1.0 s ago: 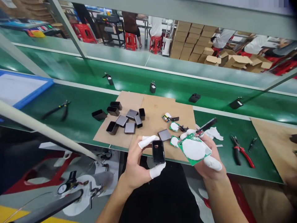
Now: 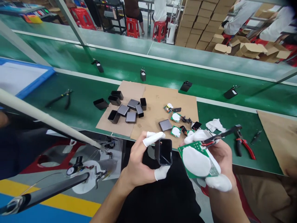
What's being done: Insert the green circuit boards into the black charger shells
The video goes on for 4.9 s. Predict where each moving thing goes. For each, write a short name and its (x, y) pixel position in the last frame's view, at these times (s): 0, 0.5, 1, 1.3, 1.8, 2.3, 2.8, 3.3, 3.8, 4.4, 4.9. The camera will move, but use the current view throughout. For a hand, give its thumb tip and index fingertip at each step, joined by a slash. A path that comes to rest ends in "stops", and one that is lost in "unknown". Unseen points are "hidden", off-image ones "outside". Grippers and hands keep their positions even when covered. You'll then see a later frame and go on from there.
black charger shell: (164, 152) (162, 157) (159, 158) (158, 158) (158, 157) (158, 155) (157, 155) (158, 155) (159, 156) (162, 155) (162, 155)
green circuit board with black plug cap: (196, 160) (176, 168) (170, 162) (169, 161) (168, 160) (167, 158) (167, 157) (167, 155) (167, 156) (167, 155) (162, 155)
left hand: (167, 164)/(163, 135) (170, 170)/(163, 141) (168, 168)/(164, 141) (169, 169)/(164, 141) (170, 170)/(163, 141) (171, 171)/(163, 140) (170, 169)/(163, 139) (171, 168)/(165, 139) (175, 173)/(164, 141) (166, 163)/(164, 141) (165, 173)/(161, 144)
right hand: (207, 184)/(196, 142) (178, 197)/(184, 151) (171, 182)/(176, 149) (168, 182)/(174, 149) (168, 180)/(174, 148) (167, 175)/(173, 147) (168, 173)/(174, 147) (166, 170)/(169, 145) (163, 170)/(165, 141) (174, 148)/(174, 142) (176, 156)/(175, 140)

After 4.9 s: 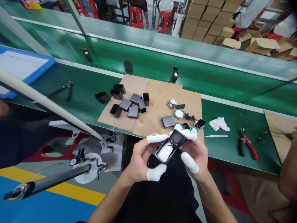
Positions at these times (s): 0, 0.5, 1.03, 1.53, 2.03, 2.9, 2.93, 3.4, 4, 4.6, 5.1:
black charger shell: (165, 152) (158, 159) (155, 147) (147, 133) (149, 136) (148, 140) (148, 139) (154, 140) (158, 147) stops
green circuit board with black plug cap: (166, 152) (164, 160) (162, 147) (156, 130) (159, 134) (158, 137) (159, 136) (182, 144) (173, 154) (169, 152) (168, 151)
left hand: (168, 170)/(165, 140) (167, 188)/(171, 152) (159, 156)/(166, 139) (150, 136)/(155, 125) (160, 144)/(159, 127) (161, 146)/(157, 132) (161, 146)/(157, 132) (160, 143)/(150, 135) (171, 158)/(161, 143) (170, 158)/(162, 144) (172, 157)/(159, 144)
right hand: (180, 154)/(179, 137) (175, 170)/(183, 168) (167, 154)/(171, 142) (162, 131)/(165, 124) (164, 131)/(169, 126) (159, 146)/(168, 123) (159, 146)/(166, 125) (183, 156)/(198, 130) (174, 166)/(197, 145) (171, 162)/(189, 146) (171, 160)/(189, 146)

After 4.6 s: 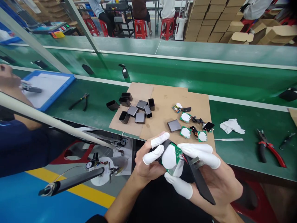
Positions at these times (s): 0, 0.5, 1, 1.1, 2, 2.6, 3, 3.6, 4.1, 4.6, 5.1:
black charger shell: (162, 152) (161, 151) (162, 151) (162, 151) (160, 150) (159, 149) (159, 149) (159, 148) (159, 148) (160, 145) (160, 149)
green circuit board with black plug cap: (171, 157) (170, 156) (172, 157) (172, 156) (169, 153) (169, 150) (169, 150) (169, 149) (170, 148) (170, 150) (170, 153)
left hand: (175, 162)/(165, 148) (176, 161)/(162, 148) (178, 165)/(163, 149) (178, 166)/(164, 149) (166, 159)/(162, 148) (172, 156)/(164, 145) (173, 155)/(164, 145) (171, 153)/(167, 145) (170, 152)/(167, 145) (165, 148)/(156, 143) (172, 157)/(159, 146)
right hand: (174, 166)/(187, 151) (174, 165)/(187, 152) (175, 168)/(189, 151) (175, 166)/(189, 150) (173, 163)/(184, 151) (169, 162)/(181, 145) (170, 160)/(181, 146) (173, 157)/(179, 143) (172, 158)/(180, 144) unknown

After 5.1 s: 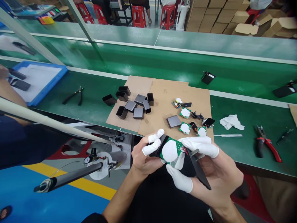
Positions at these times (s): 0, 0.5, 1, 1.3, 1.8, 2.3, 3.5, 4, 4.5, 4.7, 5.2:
green circuit board with black plug cap: (171, 151) (170, 150) (169, 149) (168, 148) (169, 147) (169, 146) (177, 152) (172, 152) (169, 148) (168, 147) (164, 142)
left hand: (172, 154)/(159, 143) (172, 154)/(160, 143) (174, 157)/(161, 143) (174, 155)/(161, 143) (173, 154)/(161, 143) (171, 150)/(163, 143) (166, 146)/(155, 140) (171, 152)/(160, 142) (172, 153)/(161, 142) (171, 152)/(161, 142) (161, 146)/(160, 140)
right hand: (175, 163)/(188, 150) (175, 160)/(185, 149) (172, 160)/(182, 147) (173, 157)/(181, 147) (173, 157)/(180, 146) (172, 156)/(179, 142) (178, 167)/(196, 150) (176, 163)/(187, 150) (173, 159)/(181, 148) (172, 157)/(179, 146) (167, 150)/(171, 141)

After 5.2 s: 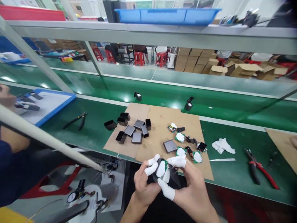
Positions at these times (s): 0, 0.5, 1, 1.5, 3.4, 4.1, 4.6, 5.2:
black charger shell: (156, 170) (162, 175) (156, 148) (158, 144) stops
green circuit board with black plug cap: (162, 169) (171, 175) (193, 121) (192, 121) outside outside outside outside
black charger shell: (145, 131) (145, 131) (145, 131) (145, 131) outside (201, 213) (196, 210) (195, 215)
left hand: (160, 173)/(159, 167) (163, 177)/(165, 171) (158, 149)/(154, 144) (147, 140)/(144, 132) outside (211, 208)/(199, 206) (208, 210)/(199, 207) outside/(202, 215)
right hand: (166, 178)/(169, 167) (172, 186)/(178, 175) (190, 126)/(193, 124) (189, 125)/(192, 122) outside outside outside/(236, 214) outside/(228, 219)

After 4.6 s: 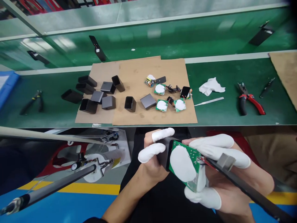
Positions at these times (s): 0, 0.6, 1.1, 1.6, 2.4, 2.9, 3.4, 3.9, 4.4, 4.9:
green circuit board with black plug cap: (184, 164) (170, 170) (170, 162) (165, 154) (155, 137) hidden hidden hidden hidden (164, 136)
black charger shell: (166, 154) (160, 160) (162, 157) (161, 152) (159, 152) (164, 147) (165, 151) (169, 159) (172, 162) (159, 143)
left hand: (175, 151)/(160, 152) (176, 167)/(158, 161) (177, 167)/(162, 156) (174, 154)/(159, 151) (162, 148)/(154, 134) (165, 169)/(157, 140) (169, 172)/(157, 140) (179, 187)/(157, 142) (186, 190)/(161, 146) (156, 150)/(165, 139)
right hand: (180, 181)/(199, 149) (169, 185)/(181, 160) (168, 176)/(179, 151) (164, 164)/(170, 144) (170, 164)/(172, 137) (176, 161)/(171, 132) (172, 145)/(165, 132) (180, 155)/(170, 137) (186, 163)/(174, 139) (160, 150)/(176, 123)

